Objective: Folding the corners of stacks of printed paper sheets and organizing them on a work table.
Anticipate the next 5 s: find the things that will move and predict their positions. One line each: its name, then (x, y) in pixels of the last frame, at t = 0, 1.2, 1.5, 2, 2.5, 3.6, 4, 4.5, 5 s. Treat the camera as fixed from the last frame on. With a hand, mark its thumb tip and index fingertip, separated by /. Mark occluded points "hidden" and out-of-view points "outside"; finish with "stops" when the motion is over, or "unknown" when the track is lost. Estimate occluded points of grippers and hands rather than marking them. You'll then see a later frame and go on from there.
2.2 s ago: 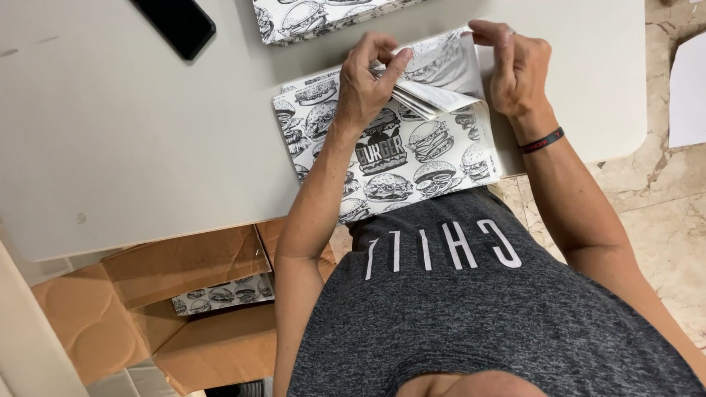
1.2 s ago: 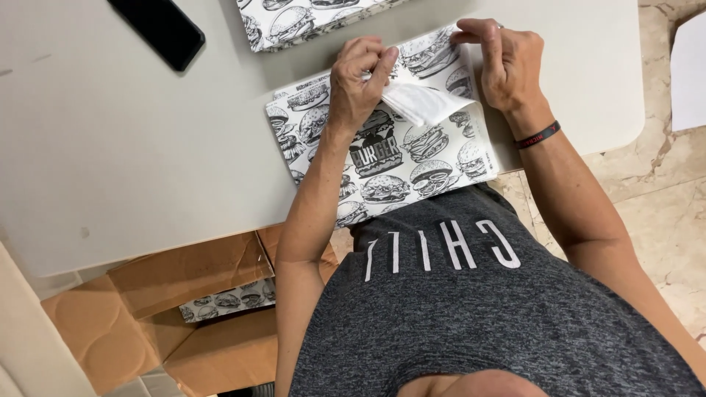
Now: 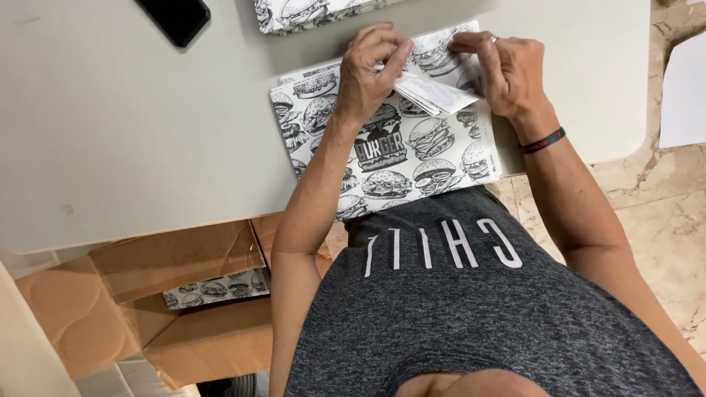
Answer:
right hand: (486, 47)/(453, 45) (505, 27)/(472, 26) (480, 51)/(448, 47) (500, 29)/(466, 29) (508, 36)/(472, 24) (487, 33)/(456, 31) (499, 41)/(466, 25) (488, 36)/(457, 36) (461, 54)/(468, 49)

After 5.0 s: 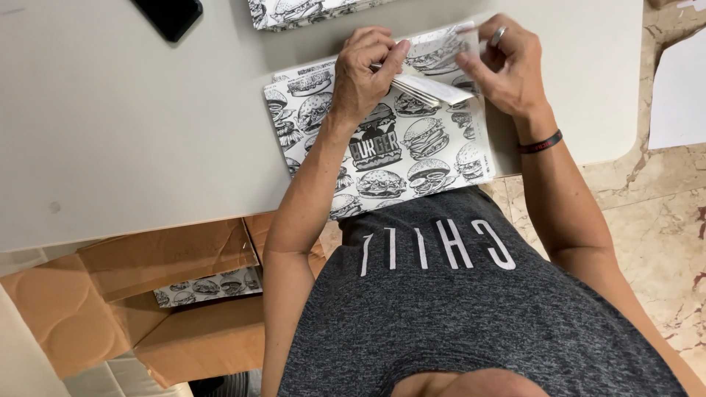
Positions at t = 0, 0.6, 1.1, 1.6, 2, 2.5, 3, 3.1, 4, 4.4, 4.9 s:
left hand: (405, 51)/(396, 69) (405, 51)/(399, 67) (399, 44)/(399, 35) (406, 51)/(394, 78) (408, 50)/(399, 74) (407, 51)/(389, 70) (406, 50)/(398, 75) (406, 52)/(397, 72) (408, 49)/(399, 74) (407, 50)/(393, 65) (407, 51)/(398, 70)
right hand: (459, 52)/(466, 48) (447, 67)/(490, 78) (472, 85)/(444, 76) (486, 36)/(457, 29) (470, 51)/(437, 51) (528, 25)/(486, 12) (478, 43)/(447, 40) (478, 49)/(444, 39) (472, 50)/(438, 50) (517, 27)/(474, 17) (474, 43)/(441, 41)

